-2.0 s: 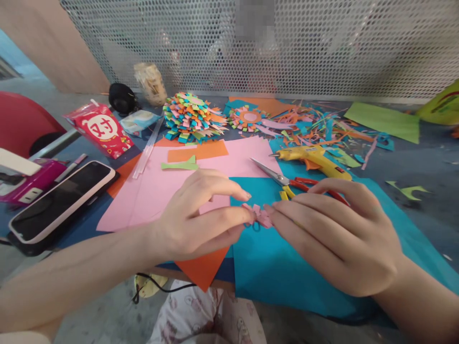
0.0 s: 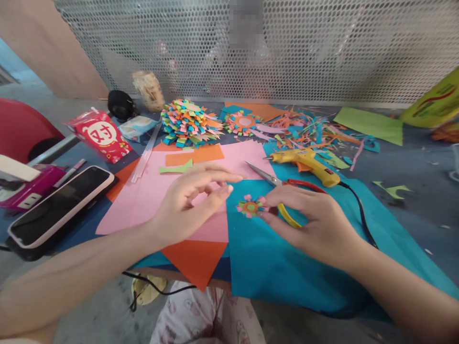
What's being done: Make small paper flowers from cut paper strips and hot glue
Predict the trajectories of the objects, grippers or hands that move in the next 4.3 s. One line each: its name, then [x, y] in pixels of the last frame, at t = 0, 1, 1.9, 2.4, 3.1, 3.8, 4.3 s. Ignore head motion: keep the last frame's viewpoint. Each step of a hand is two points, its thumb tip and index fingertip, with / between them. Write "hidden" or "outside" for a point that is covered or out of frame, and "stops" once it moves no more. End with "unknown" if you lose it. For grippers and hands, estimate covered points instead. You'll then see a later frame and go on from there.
small pink paper flower: [250, 206] [248, 216] [248, 217] [247, 219] [249, 214] stops
left hand: [232, 191]/[245, 186] [242, 204]/[244, 207] [243, 205]/[246, 209] [241, 203]/[245, 208] [239, 213]/[241, 210] [241, 216]/[237, 219] [239, 214]/[239, 216]
right hand: [262, 210]/[264, 216] [258, 214]/[262, 225] [259, 216]/[264, 229] [260, 218]/[265, 230] [264, 218]/[262, 215] [291, 237]/[261, 231] [287, 232]/[258, 227]

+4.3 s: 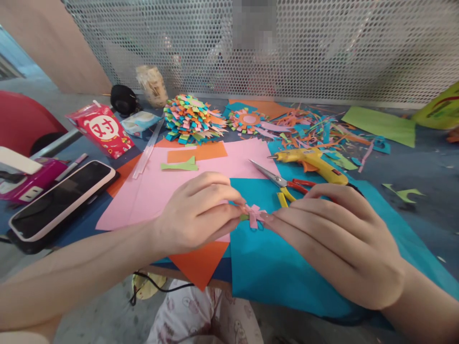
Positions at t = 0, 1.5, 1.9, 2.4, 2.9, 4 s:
small pink paper flower: [253, 215] [250, 209] [245, 265] [253, 198] [255, 230] [255, 230]
left hand: [242, 213]/[243, 215] [235, 181]/[237, 184] [190, 134]/[193, 134] [211, 178]/[218, 174] [211, 180]/[228, 166] [242, 247]/[290, 216]
right hand: [294, 235]/[262, 227] [262, 214]/[262, 220] [256, 261]/[251, 266] [268, 203]/[264, 203] [273, 215]/[297, 233] [294, 211]/[283, 204]

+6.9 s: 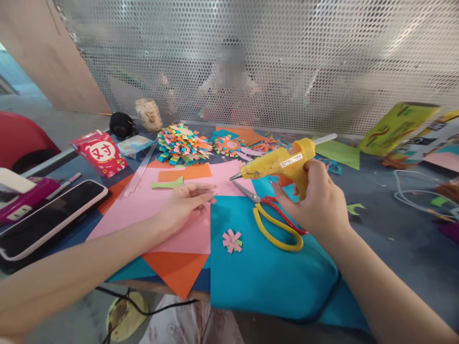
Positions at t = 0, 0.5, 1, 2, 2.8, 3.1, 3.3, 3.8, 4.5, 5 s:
yellow hot glue gun: [285, 163] [284, 175] [280, 176] [283, 175] [281, 165] [277, 180] stops
left hand: [219, 193]/[216, 187] [212, 195]/[210, 185] [215, 198]/[214, 188] [214, 198]/[212, 188] [211, 191]/[210, 183] [213, 194]/[214, 185] [215, 199]/[220, 187] [213, 200]/[218, 190] [225, 249]/[229, 246] [224, 222]/[219, 212]
right hand: [273, 183]/[295, 177] [269, 192]/[299, 192] [263, 191]/[289, 199] [267, 196]/[294, 198] [274, 183]/[288, 177] [270, 185]/[284, 180] [235, 240]/[244, 226] [231, 238]/[240, 232] [229, 233]/[224, 209] [234, 228]/[230, 210]

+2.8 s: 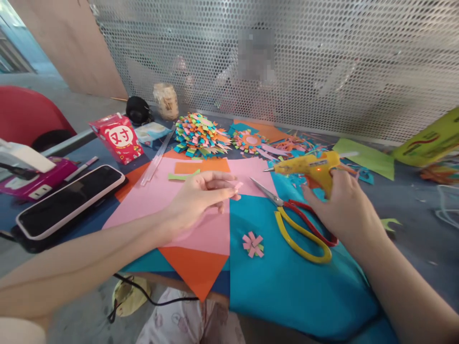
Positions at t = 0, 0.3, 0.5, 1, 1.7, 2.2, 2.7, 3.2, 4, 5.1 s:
small pink paper flower: [253, 245] [253, 245] [253, 245] [257, 240] hidden hidden [273, 215] [271, 213] [272, 210] [267, 219]
yellow hot glue gun: [312, 167] [306, 182] [308, 187] stops
short pink paper strip: [239, 186] [238, 191] hidden hidden hidden hidden [247, 194] [253, 207] [249, 206] [257, 220]
left hand: [238, 190]/[236, 181] [239, 194]/[239, 183] [239, 198]/[243, 186] [237, 199]/[242, 189] [259, 259]/[264, 257] [258, 228]/[252, 217] [247, 197]/[243, 186] [248, 210]/[247, 200] [246, 209]/[244, 199] [253, 222]/[256, 211]
right hand: [301, 186]/[317, 180] [296, 188]/[312, 183] [256, 244]/[266, 230] [253, 242]/[263, 237] [262, 241]/[249, 211] [260, 233]/[259, 214] [275, 211]/[279, 211] [273, 216]/[277, 208] [274, 213]/[274, 196] [264, 228]/[271, 214]

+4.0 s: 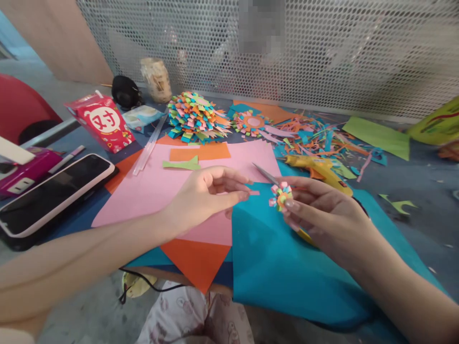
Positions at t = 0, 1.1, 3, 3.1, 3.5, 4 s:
small pink paper flower: [281, 197] [275, 207] [266, 234] [266, 234] [264, 236] [274, 236]
short pink paper strip: [254, 193] [264, 209] [272, 251] [271, 252] [268, 251] [278, 248]
left hand: [250, 197]/[247, 186] [259, 211]/[262, 199] [262, 237]/[267, 208] [262, 238]/[267, 208] [263, 239]/[267, 209] [267, 233]/[274, 206]
right hand: [283, 200]/[282, 181] [271, 218]/[279, 202] unknown

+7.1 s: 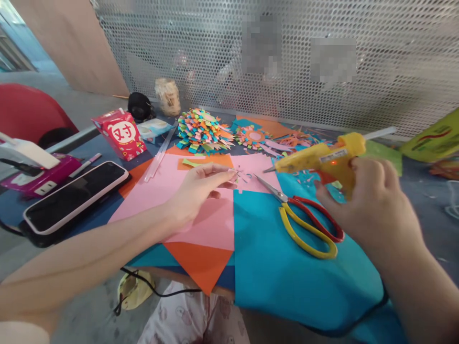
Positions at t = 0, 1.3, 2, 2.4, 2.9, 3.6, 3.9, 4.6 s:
small pink paper flower: [240, 178] [278, 207] [277, 208] [275, 211] [278, 208] [277, 213] stops
yellow hot glue gun: [326, 160] [320, 184] stops
short pink paper strip: [240, 187] [269, 222] [269, 221] [268, 220] [271, 221] [267, 218] hidden hidden
left hand: [239, 172]/[235, 176] [267, 230]/[267, 211] [270, 231]/[265, 213] [270, 227]/[264, 213] [270, 232]/[264, 212] [272, 229]/[264, 216] [272, 226]/[264, 216] [271, 224]/[265, 214]
right hand: [314, 184]/[336, 168] [280, 208]/[281, 214] [281, 209]/[283, 214] [279, 212]/[281, 217] [283, 209]/[287, 217] [283, 217]/[289, 224] [284, 217]/[290, 225] [286, 214]/[289, 222]

